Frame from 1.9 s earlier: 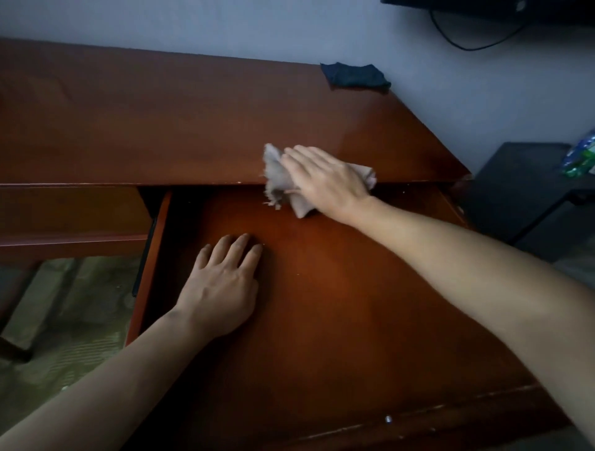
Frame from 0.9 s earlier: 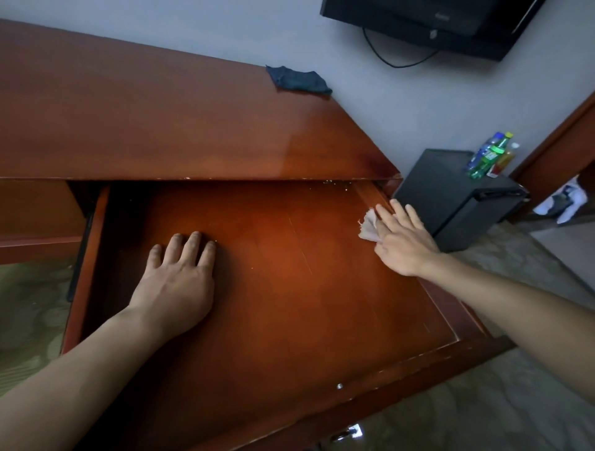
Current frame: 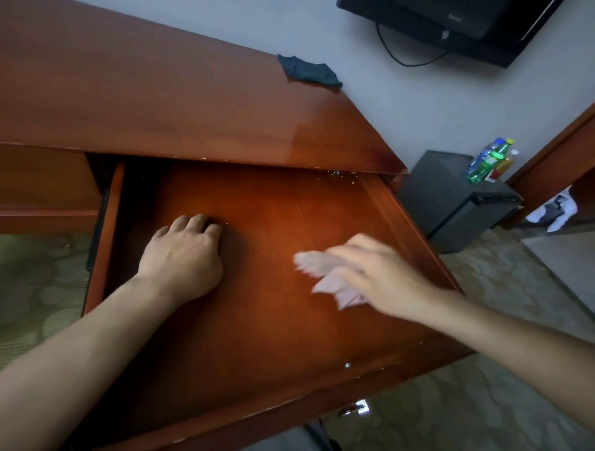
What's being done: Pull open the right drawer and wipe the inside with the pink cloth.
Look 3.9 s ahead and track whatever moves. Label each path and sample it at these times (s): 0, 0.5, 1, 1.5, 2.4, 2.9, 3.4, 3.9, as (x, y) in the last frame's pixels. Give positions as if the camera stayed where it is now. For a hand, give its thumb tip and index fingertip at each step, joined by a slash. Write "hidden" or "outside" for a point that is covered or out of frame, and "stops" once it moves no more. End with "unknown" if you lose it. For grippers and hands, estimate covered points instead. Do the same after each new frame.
pink cloth: (330, 276) (299, 207) (277, 187) (368, 210) (364, 210) (383, 233) (246, 257) (403, 311)
left hand: (212, 248)/(217, 224) (178, 238)/(187, 238) (188, 226)/(184, 228) (250, 241)/(239, 209) (304, 240)/(294, 207) (305, 234)/(294, 203) (262, 199)/(268, 197) (291, 231)/(276, 200)
right hand: (338, 266)/(323, 258) (304, 203)/(312, 205) (278, 196)/(280, 185) (358, 218)/(364, 200) (365, 227)/(373, 207) (375, 253)/(387, 225) (265, 276)/(257, 243) (410, 315)/(407, 323)

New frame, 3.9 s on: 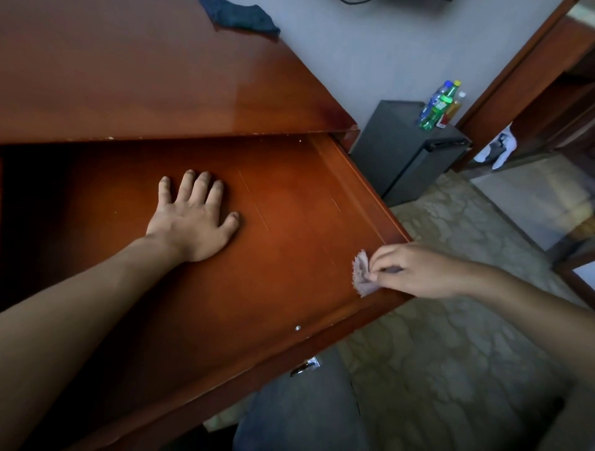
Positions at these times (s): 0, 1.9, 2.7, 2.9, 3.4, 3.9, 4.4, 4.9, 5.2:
pink cloth: (363, 274) (197, 373) (258, 345) (397, 279) (382, 208) (366, 195) (369, 199) (416, 258) (398, 261)
left hand: (238, 210)/(218, 177) (240, 214)/(223, 178) (238, 210)/(221, 175) (240, 213)/(221, 177) (327, 216)/(324, 193) (326, 213)/(320, 192) (322, 212)/(316, 192) (326, 220)/(321, 197) (326, 219)/(321, 197)
right hand: (370, 277)/(368, 285) (194, 402)/(211, 390) (275, 355)/(280, 353) (415, 281)/(400, 278) (395, 211)/(388, 211) (361, 199)/(373, 213) (364, 185)/(356, 203) (414, 254)/(420, 267) (401, 266)/(414, 261)

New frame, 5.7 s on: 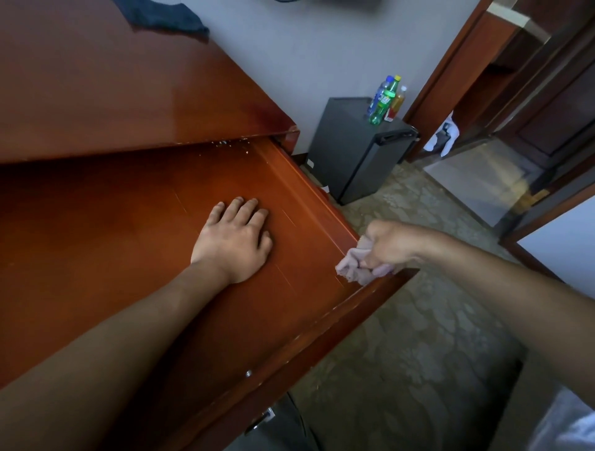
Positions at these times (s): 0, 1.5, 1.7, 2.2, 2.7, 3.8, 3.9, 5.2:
pink cloth: (359, 265) (292, 152) (282, 129) (267, 137) (140, 140) outside (89, 191) (330, 203)
left hand: (270, 228)/(265, 204) (258, 236)/(253, 208) (204, 198)/(200, 159) (18, 158)/outside outside outside outside (294, 242)/(286, 207)
right hand: (370, 263)/(373, 261) (293, 149)/(299, 124) (293, 135)/(292, 106) (271, 147)/(267, 110) (157, 155)/(152, 116) outside (96, 208)/(82, 205) (321, 204)/(313, 217)

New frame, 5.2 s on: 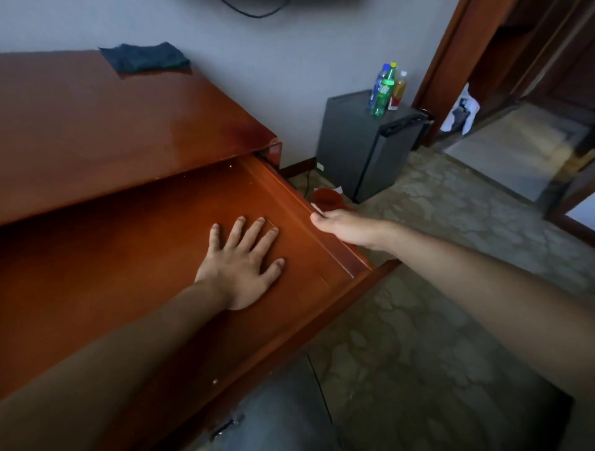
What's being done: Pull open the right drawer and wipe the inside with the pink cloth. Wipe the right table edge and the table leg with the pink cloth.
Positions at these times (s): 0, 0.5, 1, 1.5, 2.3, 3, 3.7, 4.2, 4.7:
pink cloth: (319, 211) (354, 227) (374, 254) (269, 152) (154, 153) (233, 183) (194, 215) (179, 211) (166, 226)
wooden drawer with ring pull: (172, 284) (186, 284) (176, 282) (136, 251) (113, 222) stops
left hand: (284, 257)/(275, 222) (279, 233)/(272, 218) (314, 282)/(303, 216) (189, 233)/(124, 161) (80, 227)/(63, 176) (64, 221)/(46, 172) (67, 222)/(49, 174) (69, 220)/(49, 171) (69, 222)/(51, 175)
right hand: (308, 214)/(306, 227) (358, 221)/(344, 222) (379, 239)/(372, 247) (275, 175)/(278, 129) (160, 192)/(139, 159) (232, 181)/(233, 183) (188, 226)/(200, 219) (181, 217)/(187, 216) (173, 237)/(172, 228)

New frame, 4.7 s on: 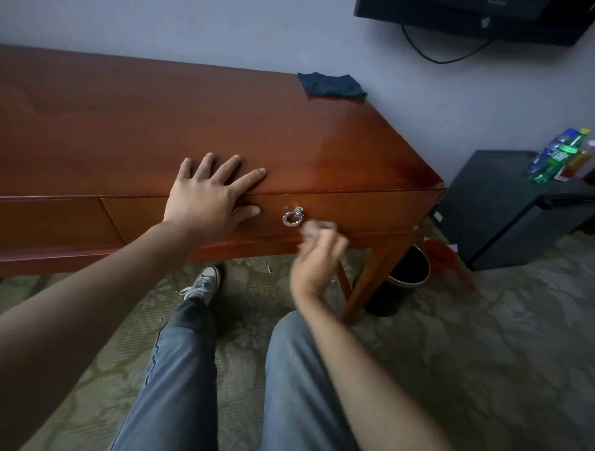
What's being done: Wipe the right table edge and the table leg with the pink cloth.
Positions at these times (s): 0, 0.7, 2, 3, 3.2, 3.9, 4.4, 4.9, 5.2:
pink cloth: (314, 232) (206, 260) (217, 252) (246, 231) (117, 216) (153, 190) (268, 237) (351, 210) (237, 208)
left hand: (259, 207)/(259, 166) (239, 199)/(251, 172) (159, 174)/(162, 149) (135, 166)/(166, 154) (127, 160)/(165, 154) (138, 165)/(165, 155) (184, 176)/(194, 154) (237, 200)/(237, 160) (237, 213)/(233, 162)
right hand: (317, 245)/(318, 236) (209, 265)/(214, 260) (219, 260)/(218, 256) (250, 225)/(257, 221) (132, 207)/(132, 207) (145, 186)/(151, 192) (281, 237)/(277, 235) (351, 210)/(356, 211) (253, 207)/(247, 213)

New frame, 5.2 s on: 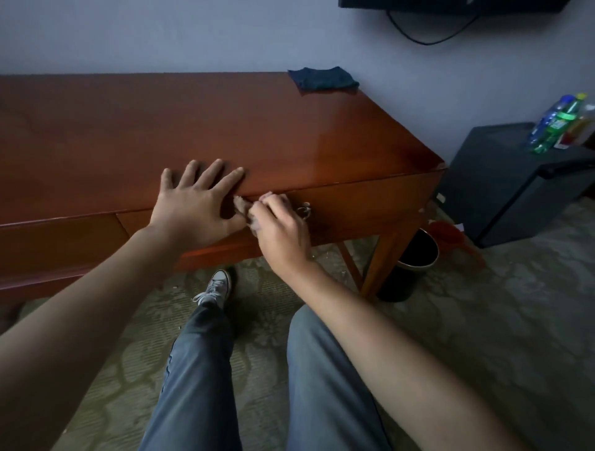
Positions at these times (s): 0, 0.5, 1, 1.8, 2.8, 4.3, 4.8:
pink cloth: (247, 209) (414, 220) (386, 260) (395, 305) (388, 259) (379, 266) (383, 274)
left hand: (248, 214)/(239, 165) (324, 208)/(324, 159) (361, 260)/(366, 236) (399, 290)/(394, 288) (365, 245)/(382, 249) (379, 257)/(384, 264) (371, 255)/(384, 267)
right hand: (263, 206)/(257, 213) (414, 234)/(421, 222) (386, 266)/(393, 261) (388, 290)/(391, 279) (418, 265)/(412, 258) (415, 237)/(408, 246) (407, 258)/(404, 266)

